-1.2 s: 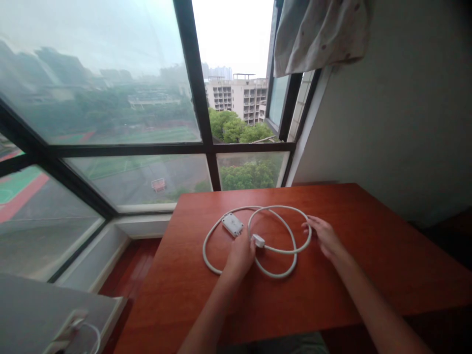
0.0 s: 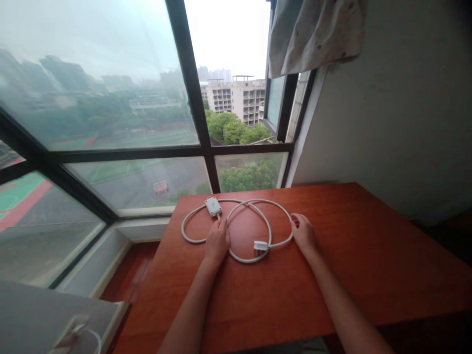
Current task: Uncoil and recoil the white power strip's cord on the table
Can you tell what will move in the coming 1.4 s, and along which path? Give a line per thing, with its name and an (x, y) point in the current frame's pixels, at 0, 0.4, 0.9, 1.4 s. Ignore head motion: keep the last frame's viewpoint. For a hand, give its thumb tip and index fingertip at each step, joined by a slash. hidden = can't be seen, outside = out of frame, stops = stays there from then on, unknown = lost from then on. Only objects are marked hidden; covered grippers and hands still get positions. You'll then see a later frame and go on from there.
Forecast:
left hand: (227, 229)/(229, 221) (222, 227)/(224, 223) (225, 234)/(224, 223) (221, 230)/(219, 224)
right hand: (294, 221)/(291, 215) (302, 219)/(300, 215) (295, 223)/(291, 219) (292, 223)/(288, 220)

